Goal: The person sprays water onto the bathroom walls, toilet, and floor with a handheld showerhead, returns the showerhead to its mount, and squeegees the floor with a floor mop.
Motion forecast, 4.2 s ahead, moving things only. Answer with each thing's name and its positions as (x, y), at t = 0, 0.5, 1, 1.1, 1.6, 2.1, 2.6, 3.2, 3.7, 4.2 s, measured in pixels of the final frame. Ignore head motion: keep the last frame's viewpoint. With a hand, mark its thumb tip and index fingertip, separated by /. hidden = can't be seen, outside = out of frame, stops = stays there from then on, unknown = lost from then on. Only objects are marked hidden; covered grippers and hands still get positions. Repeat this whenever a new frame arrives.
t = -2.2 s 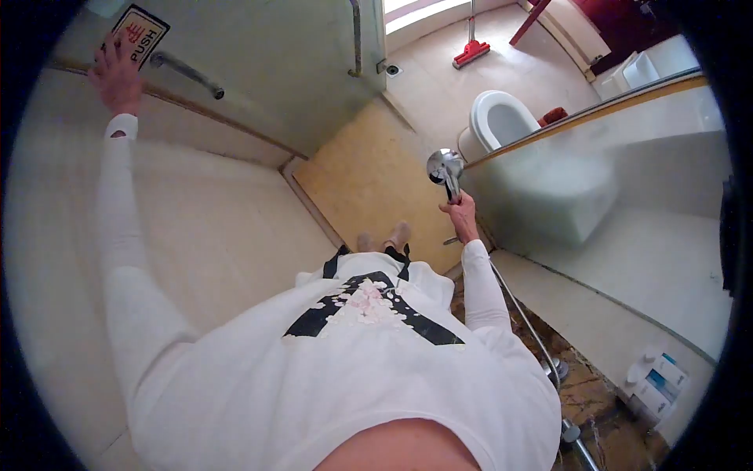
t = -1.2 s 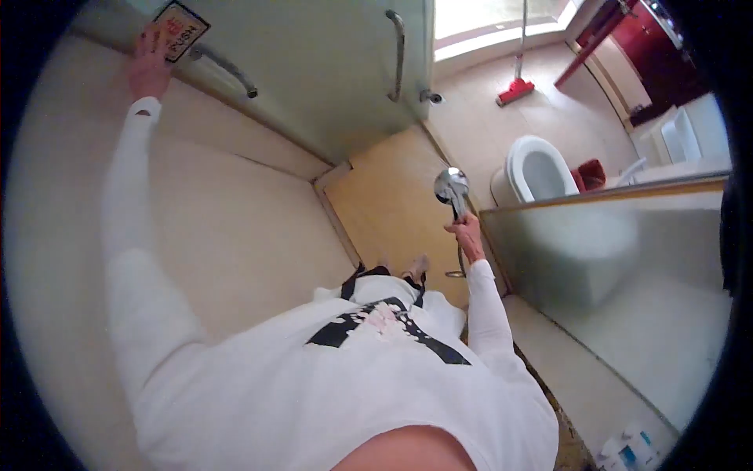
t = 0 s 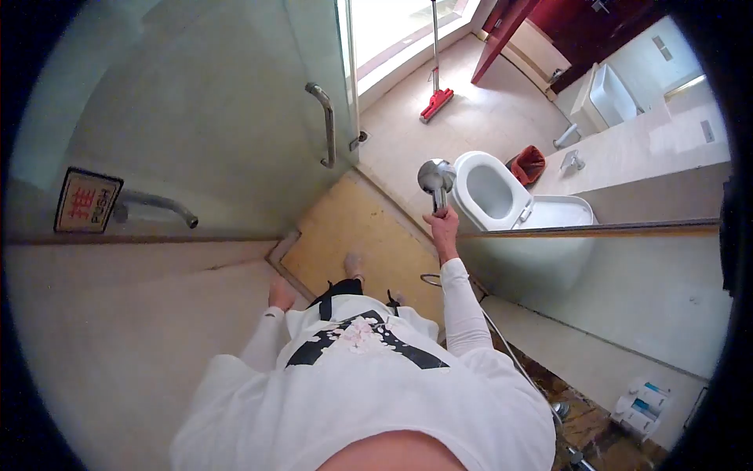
chrome handheld showerhead: (437, 185) (439, 187) (467, 215) (473, 215) (491, 198) (541, 180) (593, 191) (593, 217) (583, 222) (530, 186)
white toilet lid: (558, 213) (558, 213) (558, 213) (558, 213) (558, 213) (558, 213) (558, 213) (557, 214) (530, 190) (520, 182)
left hand: (292, 295)/(284, 282) (298, 264)/(297, 259) (283, 278)/(282, 275) (282, 279)/(281, 275) (319, 227)/(320, 223) (368, 200)/(370, 196) (493, 155)/(494, 159) (579, 232)/(586, 229) (538, 178)/(544, 155) (519, 159)/(520, 153)
right hand: (425, 215)/(435, 216) (432, 215)/(442, 217) (451, 236)/(456, 241) (455, 235)/(460, 240) (465, 209)/(473, 217) (515, 175)/(511, 186) (573, 170)/(568, 178) (575, 194)/(569, 198) (567, 198)/(560, 203) (511, 165)/(509, 169)

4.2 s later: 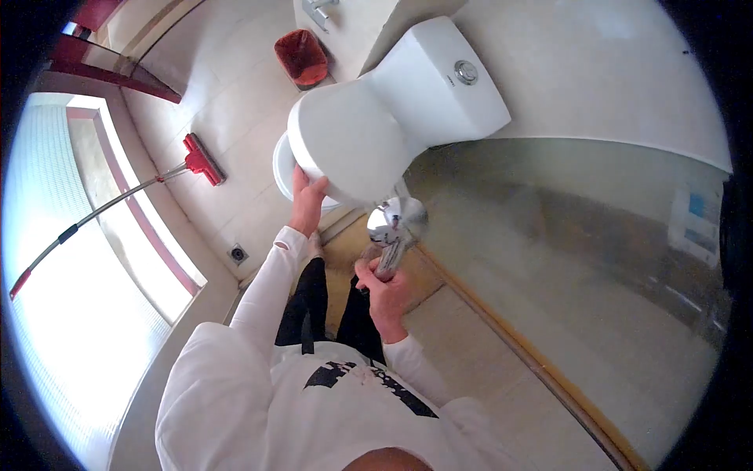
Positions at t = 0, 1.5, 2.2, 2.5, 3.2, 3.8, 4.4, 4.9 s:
chrome handheld showerhead: (395, 232) (468, 244) (441, 247) (455, 256) (439, 228) (326, 269) (169, 286) (169, 285)
white toilet lid: (347, 141) (437, 96) stops
white toilet seat ring: (285, 168) (334, 155) (339, 147) (415, 101) (417, 110) stops
left hand: (326, 179)/(310, 155) (306, 185)/(279, 185) (298, 160)/(305, 161) (411, 47)/(416, 57) (290, 213)/(282, 193) (249, 290)/(251, 285) (237, 301)/(234, 296) (242, 310)/(244, 303)
right hand: (360, 266)/(367, 274) (417, 243)/(424, 246) (394, 252)/(397, 260) (399, 258)/(404, 269) (396, 254)/(403, 266) (303, 298)/(311, 298) (185, 319)/(205, 320) (193, 320)/(212, 323)

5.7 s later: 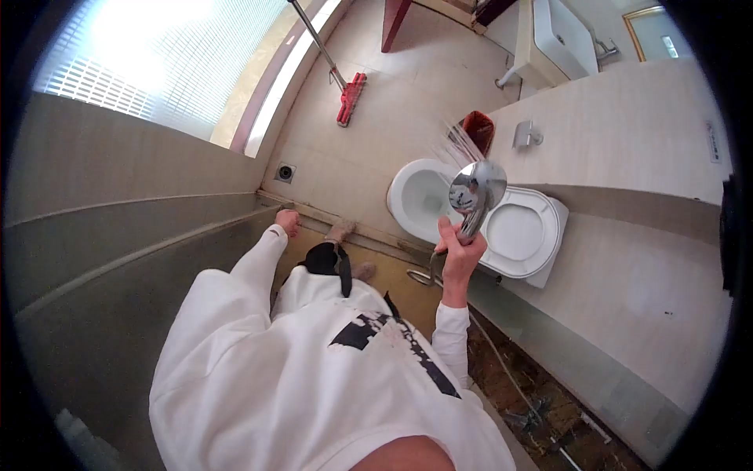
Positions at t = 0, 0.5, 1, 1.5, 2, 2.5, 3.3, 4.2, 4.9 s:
chrome handheld showerhead: (476, 198) (480, 228) (479, 235) (475, 245) (471, 238) (474, 235) (482, 241) (465, 242) (469, 224)
red sponge mop with metal handle: (320, 45) (320, 45) (289, 30) (283, 62) (321, 33) (326, 120) (319, 153) (323, 120) (312, 147)
left hand: (301, 220)/(302, 216) outside outside (303, 45)/(299, 46) outside (323, 84)/(322, 76) (312, 134)/(307, 129) (326, 110)/(309, 111) (327, 127)/(310, 128)
right hand: (444, 220)/(449, 232) (454, 240)/(457, 250) (452, 242)/(455, 252) (449, 247)/(450, 257) (450, 246)/(449, 261) (449, 236)/(442, 252) (459, 238)/(452, 251) (448, 236)/(437, 248) (451, 219)/(445, 229)

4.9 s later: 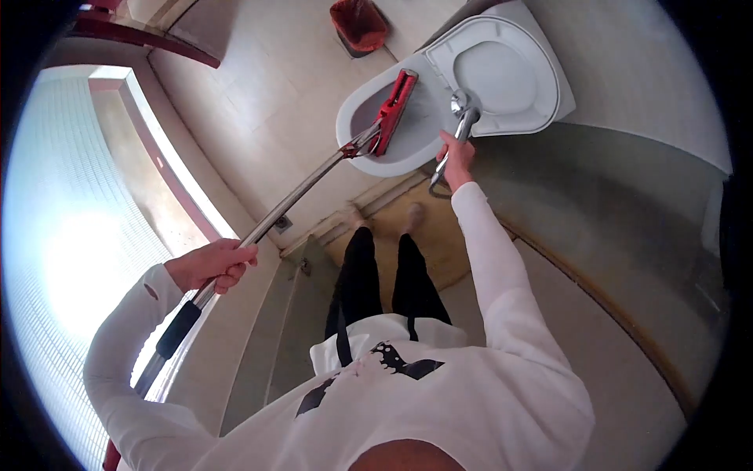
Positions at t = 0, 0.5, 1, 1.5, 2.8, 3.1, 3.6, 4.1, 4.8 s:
chrome handheld showerhead: (465, 114) (413, 119) (437, 138) (437, 132) (424, 138) (414, 108) (426, 108) (454, 110) (459, 110)
red sponge mop with metal handle: (277, 214) (287, 206) (290, 209) (307, 210) (318, 209) (313, 208) (293, 219) (296, 223) (327, 237)
left hand: (256, 249)/(250, 267) (269, 255)/(252, 275) (279, 251)/(269, 275) (304, 248)/(292, 264) (312, 257)/(302, 279) (300, 265)/(289, 281) (267, 263)/(268, 284) (272, 280)/(262, 292) (303, 310)/(290, 307)
right hand: (445, 129)/(451, 142) (393, 138)/(397, 137) (411, 154)/(413, 158) (415, 148)/(420, 159) (400, 164)/(409, 170) (402, 130)/(409, 136) (411, 127)/(417, 140) (434, 130)/(442, 145) (442, 131)/(451, 143)

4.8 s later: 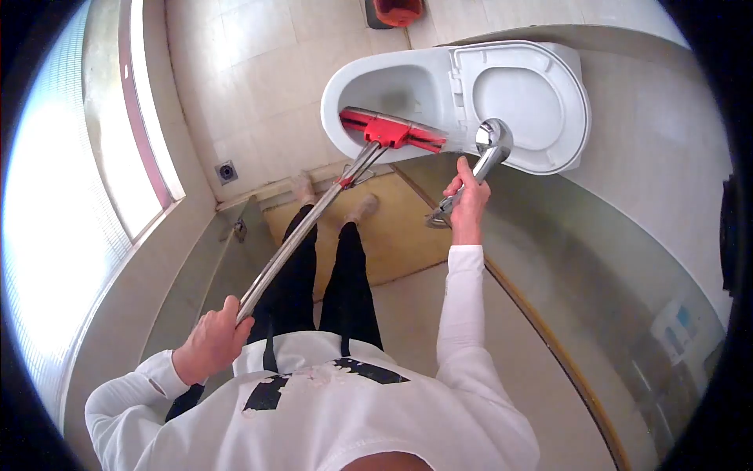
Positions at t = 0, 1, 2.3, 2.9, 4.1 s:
chrome handheld showerhead: (491, 148) (491, 158) (496, 158) (493, 155) (465, 197)
red sponge mop with metal handle: (294, 240) (234, 151) (216, 169) (167, 199) (542, 401)
left hand: (249, 325)/(234, 317) (158, 200)/(148, 220) (136, 275)/(122, 272) (147, 210)/(142, 198) (296, 173)/(289, 161)
right hand: (463, 160)/(465, 177) (463, 163)/(461, 179) (462, 172)/(461, 191) (464, 170)/(464, 187) (459, 227)/(465, 232)

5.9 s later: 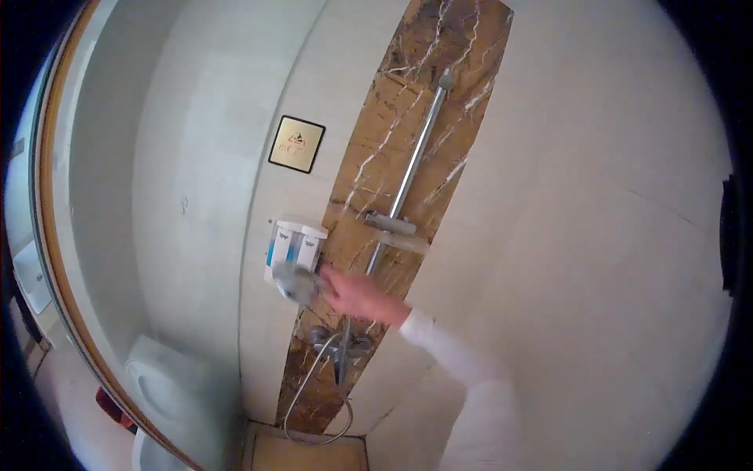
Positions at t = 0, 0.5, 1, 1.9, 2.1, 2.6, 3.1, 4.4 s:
chrome handheld showerhead: hidden hidden (374, 154) (391, 160) (383, 157) (388, 151) hidden hidden

